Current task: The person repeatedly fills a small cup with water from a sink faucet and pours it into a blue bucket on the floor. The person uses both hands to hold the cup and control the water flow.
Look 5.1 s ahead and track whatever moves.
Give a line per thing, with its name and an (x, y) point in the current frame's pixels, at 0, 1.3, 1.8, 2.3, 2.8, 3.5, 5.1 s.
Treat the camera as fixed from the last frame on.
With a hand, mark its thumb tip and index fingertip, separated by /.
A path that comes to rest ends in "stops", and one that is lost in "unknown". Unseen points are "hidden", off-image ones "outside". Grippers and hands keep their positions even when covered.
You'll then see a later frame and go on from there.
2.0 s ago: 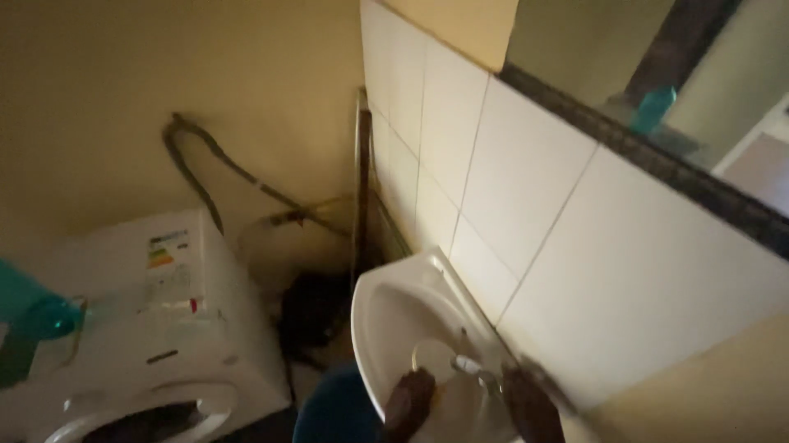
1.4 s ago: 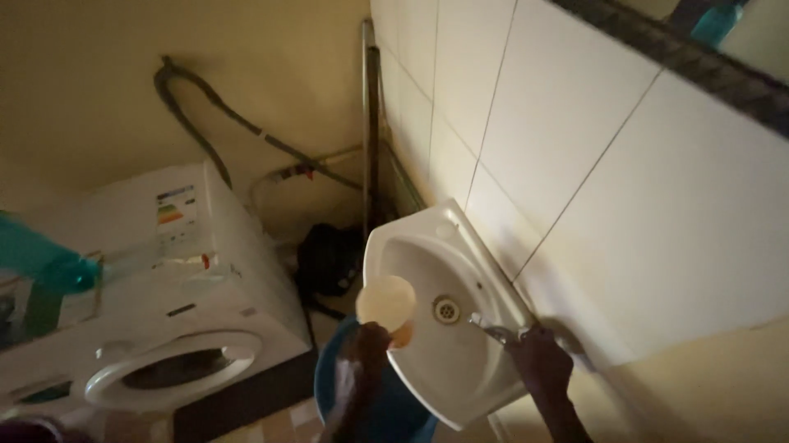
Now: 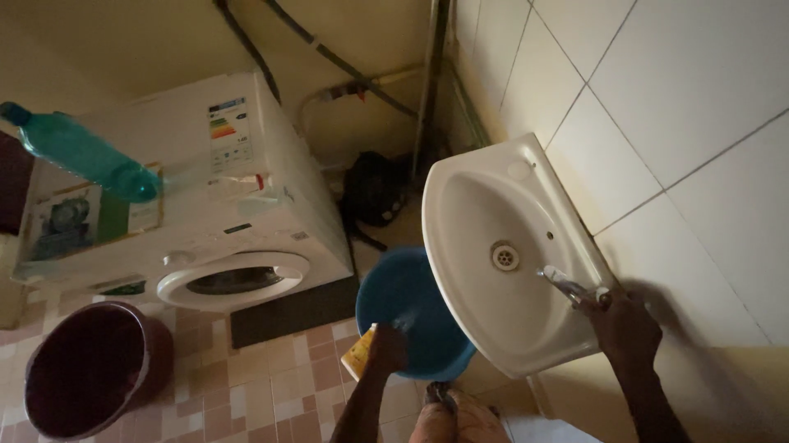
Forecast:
small yellow and white plastic cup: (361, 353) (502, 268) (508, 270) (514, 273) stops
left hand: (404, 354)/(397, 350) (500, 299)/(504, 296) unknown
right hand: (579, 300)/(605, 310) (589, 299)/(584, 281) unknown

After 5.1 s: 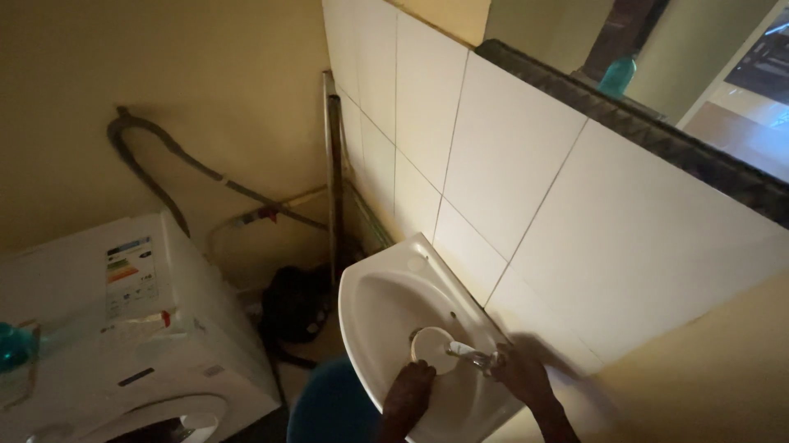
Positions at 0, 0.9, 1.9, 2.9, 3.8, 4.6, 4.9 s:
small yellow and white plastic cup: (433, 351) (432, 349) (432, 352) (381, 342) (329, 432) outside outside
left hand: (425, 384)/(431, 381) (421, 383)/(428, 381) (422, 383)/(428, 382) (368, 381)/(377, 368) outside/(335, 438) outside/(343, 437) (327, 420)/(315, 418)
right hand: (490, 367)/(498, 362) (489, 369)/(498, 367) (484, 372)/(494, 355) (486, 347)/(509, 369) (485, 345)/(510, 374) (487, 349)/(504, 365) (484, 347)/(509, 363)

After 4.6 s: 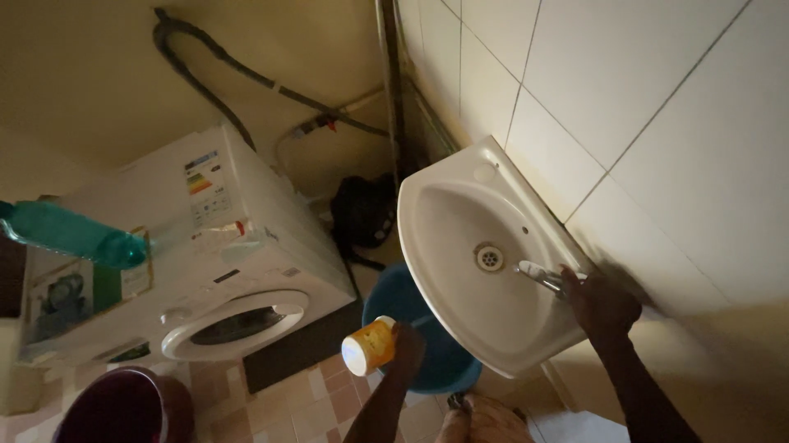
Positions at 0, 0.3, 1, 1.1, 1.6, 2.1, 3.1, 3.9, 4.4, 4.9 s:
small yellow and white plastic cup: (369, 347) (336, 343) (501, 273) (507, 272) (497, 272) stops
left hand: (414, 343)/(407, 336) (390, 323)/(380, 320) (490, 298)/(496, 296) (490, 295)/(494, 298) (486, 303)/(490, 304) (487, 300)/(493, 296) (483, 305)/(491, 298) (490, 302)/(493, 303) stops
right hand: (563, 270)/(582, 287) (559, 267)/(588, 285) (557, 284)/(569, 285) (559, 282)/(568, 275) (556, 283)/(566, 274) (557, 282)/(567, 274) (551, 288)/(564, 273) stops

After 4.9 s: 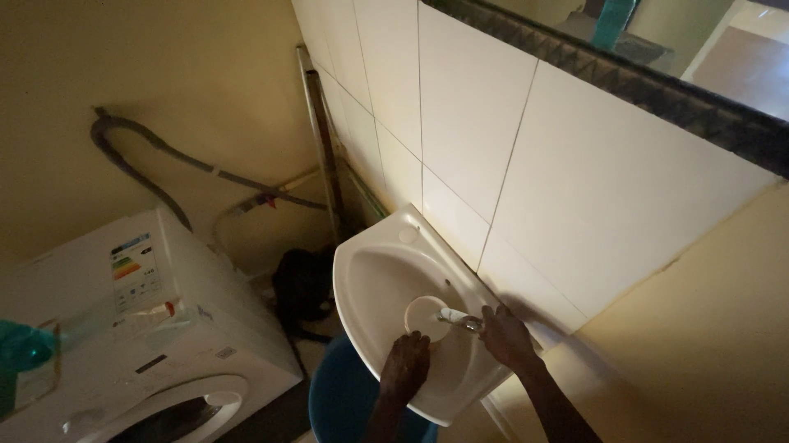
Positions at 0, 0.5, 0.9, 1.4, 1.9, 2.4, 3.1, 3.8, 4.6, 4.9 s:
small yellow and white plastic cup: (428, 320) (428, 320) (428, 318) (428, 320) (428, 320) (429, 324) (384, 326) (339, 405) (321, 424) (299, 440)
left hand: (423, 352)/(427, 351) (422, 354)/(427, 351) (421, 353)/(427, 348) (421, 354)/(426, 350) (419, 356)/(426, 353) (423, 352)/(425, 345) (382, 363)/(386, 361) (340, 427)/(341, 423) (369, 409)/(367, 397) (338, 401)/(333, 399)
right hand: (479, 335)/(486, 317) (481, 331)/(487, 318) (479, 335)/(486, 317) (481, 336)/(486, 314) (484, 328)/(491, 331) (482, 330)/(487, 314) (493, 317)/(497, 314) (494, 312)/(507, 323) (506, 325)/(498, 307) (489, 313)/(508, 324)

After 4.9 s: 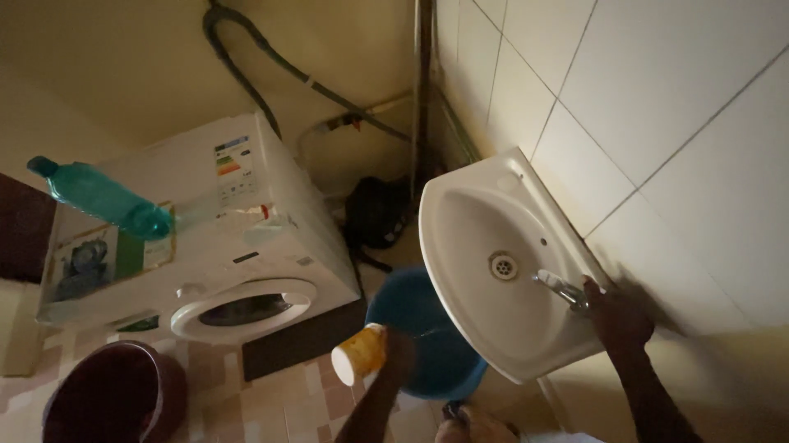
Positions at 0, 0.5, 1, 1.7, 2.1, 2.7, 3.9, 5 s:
small yellow and white plastic cup: (360, 354) (436, 250) (517, 287) (515, 278) stops
left hand: (399, 330)/(395, 327) (454, 292)/(455, 285) (508, 312)/(510, 311) (520, 322)/(521, 309) (510, 317)/(512, 314) (504, 315)/(511, 312) stops
right hand: (583, 284)/(601, 301) (563, 288)/(601, 294) (570, 301)/(551, 288) (579, 299)/(595, 294) (563, 291)/(584, 292) (570, 297)/(578, 284) stops

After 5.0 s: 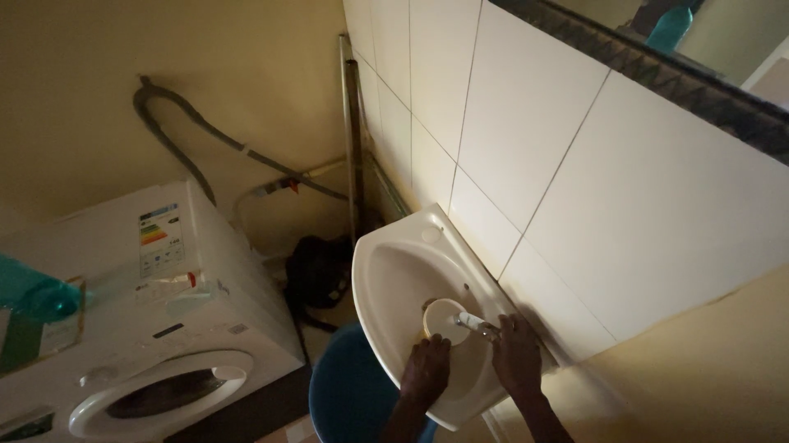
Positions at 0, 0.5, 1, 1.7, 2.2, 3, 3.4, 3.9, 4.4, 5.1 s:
small yellow and white plastic cup: (445, 322) (446, 322) (448, 323) (447, 322) (446, 326) (425, 331) (381, 345) (342, 390) (319, 414) (308, 413)
left hand: (442, 359)/(448, 352) (442, 361)/(448, 349) (444, 359)/(449, 351) (439, 361)/(447, 351) (437, 355)/(441, 356) (419, 359)/(424, 363) (373, 386)/(379, 383) (343, 413)/(342, 417) (355, 411)/(352, 404) (358, 394)/(348, 382)
right hand: (495, 339)/(500, 318) (496, 341)/(499, 320) (496, 340)/(499, 319) (497, 340)/(500, 322) (498, 338)/(499, 315) (485, 325)/(514, 338) (486, 323)/(516, 342) stops

